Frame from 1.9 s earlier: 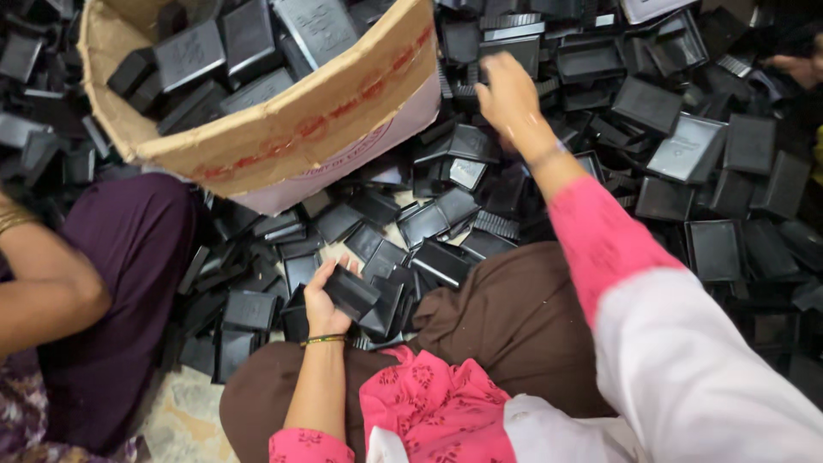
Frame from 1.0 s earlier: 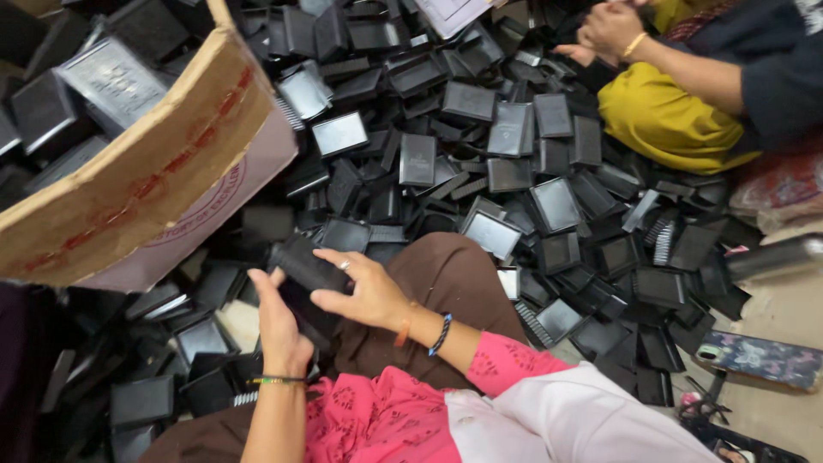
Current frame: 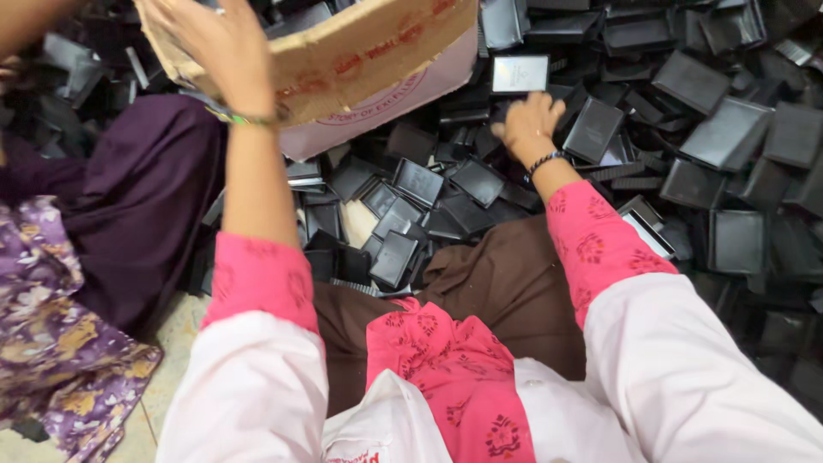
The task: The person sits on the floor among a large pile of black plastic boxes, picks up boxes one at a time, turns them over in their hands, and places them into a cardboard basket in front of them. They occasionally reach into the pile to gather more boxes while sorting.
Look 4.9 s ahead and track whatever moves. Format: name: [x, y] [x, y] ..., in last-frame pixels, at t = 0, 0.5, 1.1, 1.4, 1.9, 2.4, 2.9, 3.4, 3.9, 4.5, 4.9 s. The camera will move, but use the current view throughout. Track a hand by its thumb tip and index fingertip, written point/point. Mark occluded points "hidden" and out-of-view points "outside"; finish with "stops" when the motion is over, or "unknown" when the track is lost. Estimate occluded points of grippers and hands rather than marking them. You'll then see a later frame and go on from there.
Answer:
black plastic box half: hidden [387, 242] [411, 269] [413, 257] [417, 258] [409, 255] [383, 247] hidden hidden hidden hidden
black plastic box half: hidden hidden [444, 241] [425, 240] [422, 252] [414, 252] [385, 243] hidden hidden hidden hidden
black plastic box half: hidden hidden hidden hidden hidden hidden hidden hidden [371, 216] [391, 210] [406, 212]
black plastic box half: hidden hidden hidden hidden hidden hidden hidden hidden [424, 183] [395, 204] [410, 210]
left hand: outside [370, 209]/[376, 204] [400, 218]/[414, 225] [396, 208]/[407, 219] [401, 222]/[407, 233] [392, 225]/[396, 215] [382, 228]/[373, 193] [325, 198]/[332, 197] [375, 202]/[363, 187] [387, 193]/[386, 204] [391, 194]/[399, 193]
right hand: [492, 128]/[518, 115] [425, 243]/[425, 227] [457, 208]/[449, 207] [433, 246]/[440, 218] [418, 261]/[420, 228] [402, 268]/[404, 233] [395, 246]/[391, 230] [403, 170]/[412, 157] [442, 188]/[444, 175] [401, 213]/[409, 180] [399, 216]/[404, 199]

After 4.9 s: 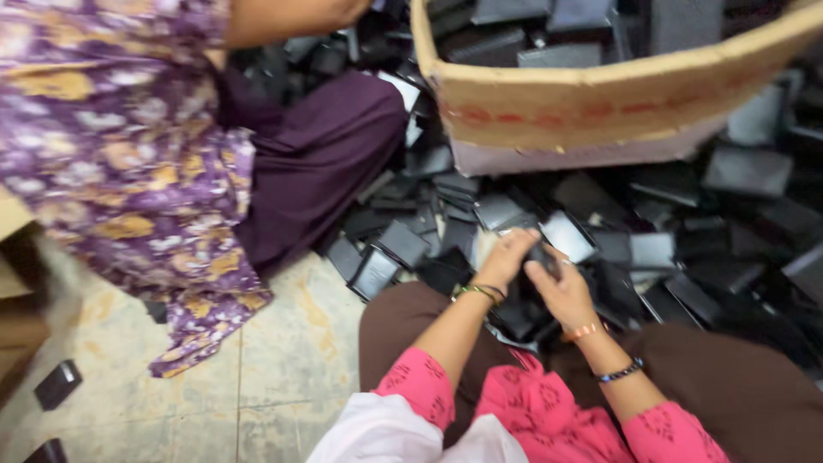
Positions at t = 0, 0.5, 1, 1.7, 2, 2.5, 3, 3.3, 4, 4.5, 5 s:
black plastic box half: [540, 257] [525, 266] [522, 254] hidden hidden hidden hidden hidden hidden hidden hidden
black plastic box half: [545, 257] [530, 263] [525, 251] hidden hidden hidden hidden hidden hidden hidden hidden
black plastic box half: hidden hidden hidden [517, 235] [502, 241] [473, 236] [515, 248] [518, 247] [610, 74] hidden hidden
black plastic box half: hidden hidden hidden hidden hidden [518, 210] [524, 241] [523, 243] [614, 71] hidden hidden
black plastic box half: hidden hidden hidden hidden hidden hidden hidden hidden hidden [584, 189] [499, 243]
left hand: [530, 233]/[536, 234] [497, 214]/[526, 225] [531, 241]/[532, 218] [450, 210]/[462, 210] [496, 217]/[488, 208] [476, 209]/[480, 221] [494, 210]/[513, 221] [497, 204]/[522, 212] [444, 203]/[471, 195] [479, 218]/[488, 224] [501, 230]/[489, 213]
right hand: [537, 261]/[544, 244] [529, 290]/[538, 265] [538, 274]/[541, 255] [503, 248]/[517, 244] [501, 252]/[506, 254] [517, 225]/[522, 217] [521, 263]/[535, 237] [516, 268]/[525, 240] [624, 120]/[647, 96] [572, 210]/[580, 207] [527, 241]/[529, 243]

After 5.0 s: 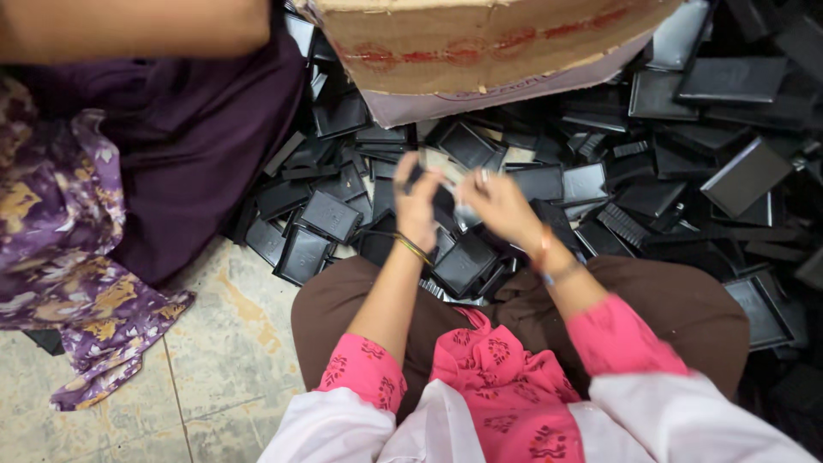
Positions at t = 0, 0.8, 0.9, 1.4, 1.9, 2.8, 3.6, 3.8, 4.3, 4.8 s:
black plastic box half: [435, 195] [449, 206] [446, 195] [434, 212] hidden hidden hidden hidden hidden hidden
black plastic box half: hidden [461, 193] [452, 192] [440, 210] hidden hidden hidden hidden hidden hidden
black plastic box half: hidden hidden hidden [476, 205] [476, 205] [433, 211] [457, 210] [460, 195] [441, 211] hidden
black plastic box half: hidden hidden hidden hidden hidden hidden [462, 202] [463, 190] [443, 207] hidden
left hand: [435, 181]/[420, 163] [425, 169]/[450, 175] [403, 162]/[443, 171] [387, 163]/[422, 190] [356, 173]/[389, 170] [433, 189]/[431, 161] [448, 174]/[459, 179] [417, 162]/[454, 175] [394, 164]/[425, 190] [376, 167]/[408, 174]
right hand: [462, 189]/[464, 191] [454, 220]/[477, 178] [453, 215]/[459, 189] [439, 245]/[449, 214] [570, 24]/[596, 14] [554, 141]/[563, 122] [456, 234]/[483, 185] [462, 216]/[468, 184] [443, 244]/[461, 215] outside/[599, 4]

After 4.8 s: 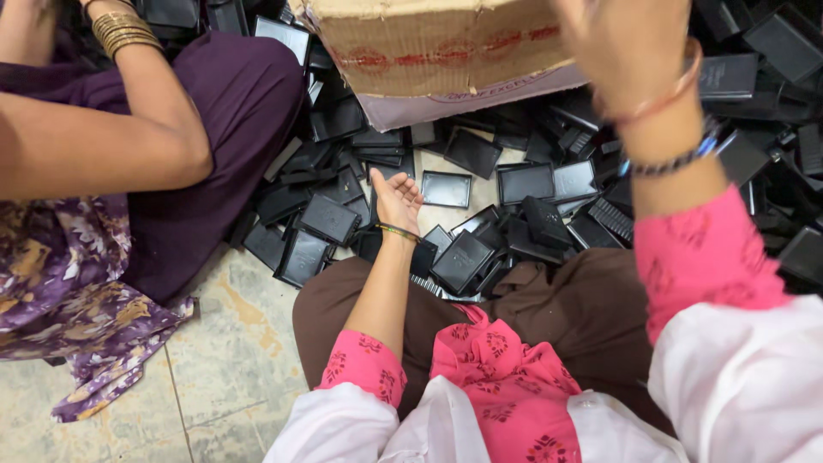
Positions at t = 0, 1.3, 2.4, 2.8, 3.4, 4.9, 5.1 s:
black plastic box half: hidden [454, 242] [436, 215] hidden hidden hidden hidden
black plastic box half: [526, 184] [486, 200] [440, 213] hidden hidden hidden hidden
black plastic box half: hidden hidden hidden hidden [496, 198] [440, 196] [443, 200]
left hand: [372, 171]/[404, 177] [459, 183]/[475, 196] [390, 168]/[423, 191] [375, 169]/[410, 172] [454, 181]/[470, 174] [446, 180]/[438, 157] [446, 186]/[445, 149]
right hand: outside/[580, 7] [511, 186]/[499, 185] [450, 244]/[458, 218] [579, 27]/[598, 22] [506, 185]/[494, 181] [449, 222]/[457, 188] [461, 212]/[459, 192]

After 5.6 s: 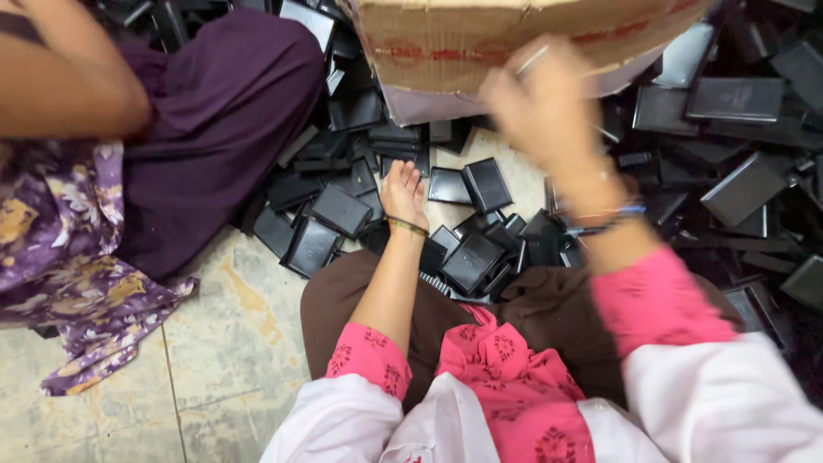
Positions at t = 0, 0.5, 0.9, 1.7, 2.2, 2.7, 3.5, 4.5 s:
black plastic box half: [487, 184] [462, 187] [438, 147] [489, 204] [467, 203] [561, 62] hidden hidden
black plastic box half: hidden hidden [468, 154] [475, 183] [454, 199] [535, 58] hidden hidden
black plastic box half: hidden hidden hidden hidden hidden [454, 196] [397, 192] [459, 218]
black plastic box half: hidden hidden hidden [456, 141] [456, 141] [456, 141] [454, 142] [471, 184]
left hand: [395, 165]/[402, 163] [442, 167]/[457, 148] [388, 168]/[409, 133] [427, 155]/[465, 163] [409, 156]/[449, 167] [344, 164]/[384, 152] [362, 154]/[354, 156] [448, 164]/[466, 172]
right hand: [499, 95]/[520, 93] [479, 166]/[481, 199] [470, 181]/[472, 175] [471, 215]/[492, 177] [449, 240]/[461, 198] [534, 126]/[551, 108] [452, 161]/[449, 159] [461, 215]/[486, 175]

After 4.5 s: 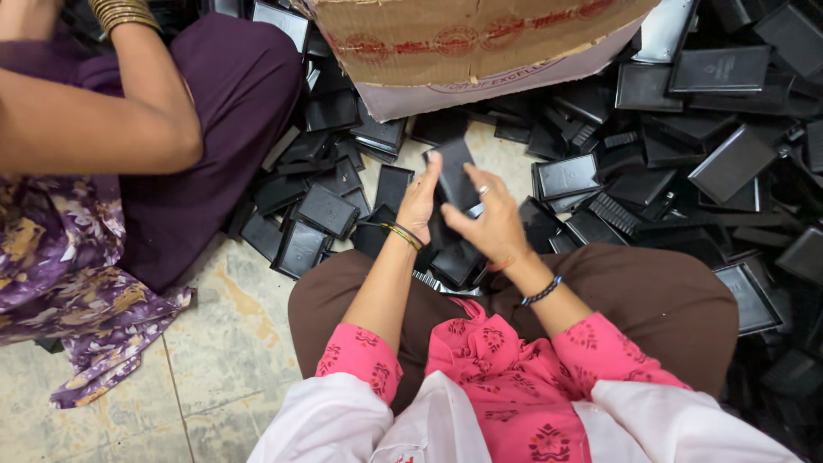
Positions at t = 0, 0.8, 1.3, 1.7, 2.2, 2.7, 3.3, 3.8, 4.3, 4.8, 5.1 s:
black plastic box half: [457, 176] [432, 211] [453, 207] hidden hidden hidden hidden hidden hidden hidden hidden
black plastic box half: hidden [472, 209] [472, 209] [472, 209] [490, 179] [435, 189] [440, 189] [488, 190] hidden hidden hidden
black plastic box half: hidden hidden hidden hidden hidden [557, 183] [450, 185] [492, 188] hidden hidden hidden
embossed black plastic box lid: hidden hidden hidden hidden hidden [494, 202] [494, 202] [494, 202] [494, 202] [494, 202] [469, 200]
black plastic box half: hidden hidden hidden hidden hidden hidden hidden hidden hidden [597, 180] [496, 185]
left hand: [431, 158]/[452, 164] [390, 170]/[421, 185] [416, 156]/[421, 187] [347, 162]/[380, 154] [409, 150]/[414, 158] [397, 144]/[429, 149] [407, 155]/[445, 147] [468, 185]/[477, 158] [433, 171]/[432, 164] [468, 181]/[464, 170] [451, 172]/[488, 180]
right hand: [446, 208]/[469, 166] [440, 241]/[441, 205] [450, 227]/[461, 211] [589, 8]/[616, 10] [510, 178]/[516, 175] [584, 194]/[559, 164] [447, 213]/[459, 180] [517, 215]/[532, 192] outside [619, 187]/[624, 178] [492, 171]/[483, 169]

